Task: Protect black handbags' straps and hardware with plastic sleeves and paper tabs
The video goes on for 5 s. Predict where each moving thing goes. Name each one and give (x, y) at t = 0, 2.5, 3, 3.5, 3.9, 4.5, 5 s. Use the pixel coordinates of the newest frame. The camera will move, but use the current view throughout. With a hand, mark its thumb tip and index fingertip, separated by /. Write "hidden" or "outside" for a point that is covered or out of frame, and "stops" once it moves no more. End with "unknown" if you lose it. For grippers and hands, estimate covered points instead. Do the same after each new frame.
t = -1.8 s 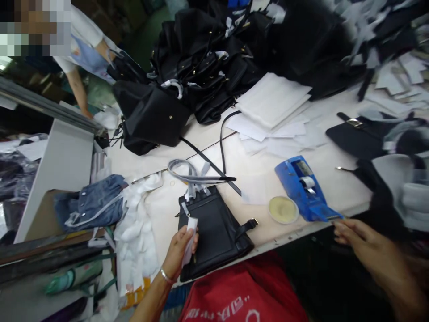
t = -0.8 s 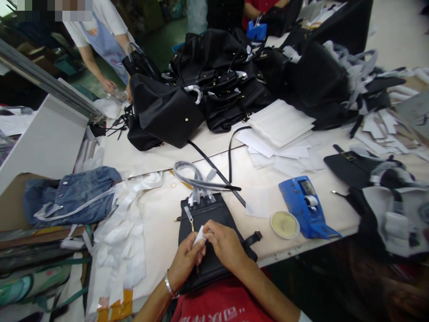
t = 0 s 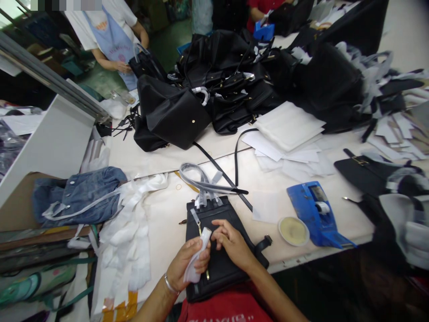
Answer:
right hand: (216, 233)/(213, 225) (352, 240)/(354, 241) (371, 249)/(367, 258) (360, 259)/(359, 265) (267, 267)/(255, 260) (201, 263)/(193, 258) (200, 259)/(200, 254)

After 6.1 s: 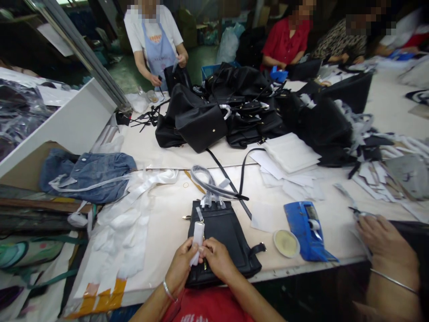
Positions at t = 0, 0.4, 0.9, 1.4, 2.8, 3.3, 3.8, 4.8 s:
left hand: (201, 242)/(205, 240) (193, 241)/(200, 238) (190, 246)/(199, 243) (191, 247)/(200, 244) unknown
right hand: (202, 246)/(202, 256) (206, 241)/(203, 242) (214, 251)/(211, 251) (215, 259)/(208, 252) (377, 269)/(368, 271) (345, 257)/(344, 264) (347, 275)/(350, 283) (201, 249)/(196, 233)

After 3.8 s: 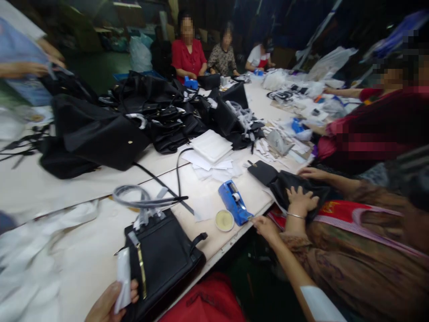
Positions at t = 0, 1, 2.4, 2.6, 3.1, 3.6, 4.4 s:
black handbag with gold zipper: (161, 258) (161, 258) (163, 257) (167, 255) (162, 248) (165, 238) (161, 243)
folded white paper sleeve: (123, 278) (97, 290) (116, 267) (140, 247) stops
white paper wrapping sheet: (204, 207) (204, 207) (204, 207) (204, 207) (204, 207) (204, 208) (194, 225)
left hand: (131, 281)/(134, 281) (118, 287)/(123, 280) (126, 269)/(131, 274) (136, 264)/(137, 266) (193, 232)/(191, 219) (184, 213)/(185, 213) (185, 215)/(180, 203)
right hand: (256, 222)/(259, 227) (130, 276)/(120, 263) (191, 227)/(200, 231) (192, 233)/(196, 230) (195, 211)/(191, 211) (208, 200)/(208, 195) (187, 205)/(182, 208)

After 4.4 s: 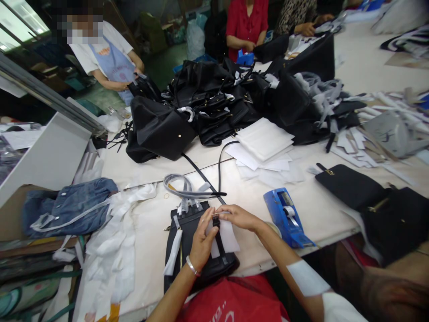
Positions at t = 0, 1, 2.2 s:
black handbag with gold zipper: (193, 243) (196, 235) (184, 224)
white paper wrapping sheet: (227, 236) (213, 222) (213, 221)
left hand: (217, 227)/(214, 210) (213, 221)/(214, 213) (221, 216)/(218, 211)
right hand: (220, 216)/(215, 217) (219, 216)/(219, 207) (244, 207)/(235, 208)

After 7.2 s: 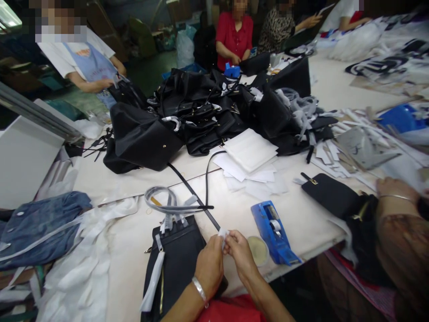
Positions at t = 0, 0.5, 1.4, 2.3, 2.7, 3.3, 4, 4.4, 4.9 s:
black handbag with gold zipper: (177, 263) (181, 267) (182, 287) (183, 286) (177, 282) (178, 266) (179, 261) (179, 269) (174, 271)
white paper wrapping sheet: (223, 237) (221, 255) (222, 269) (223, 268) (220, 262) (215, 252) (216, 253) (217, 259) (211, 261)
left hand: (220, 250)/(225, 245) (222, 248)/(224, 239) (230, 259)/(232, 258) (231, 259)/(232, 261) (227, 251)/(228, 255) (220, 245)/(223, 249) (222, 241)/(226, 248) (218, 252)/(224, 253) (212, 257)/(220, 253)
right hand: (225, 235)/(225, 238) (229, 239)/(226, 239) (296, 254)/(294, 258) (305, 277)/(303, 283) (261, 267)/(254, 264) (227, 242)/(223, 237) (230, 239)/(227, 228) (222, 238)/(220, 234) (219, 265)/(216, 252)

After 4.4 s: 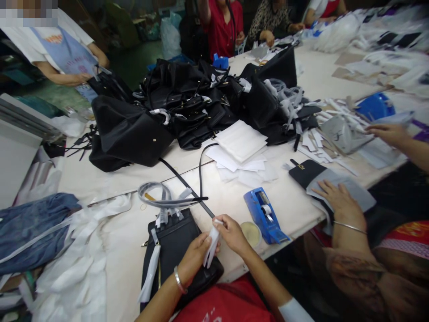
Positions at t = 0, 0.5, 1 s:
right hand: (216, 224)/(215, 221) (214, 248)/(212, 238) (213, 245)/(211, 240)

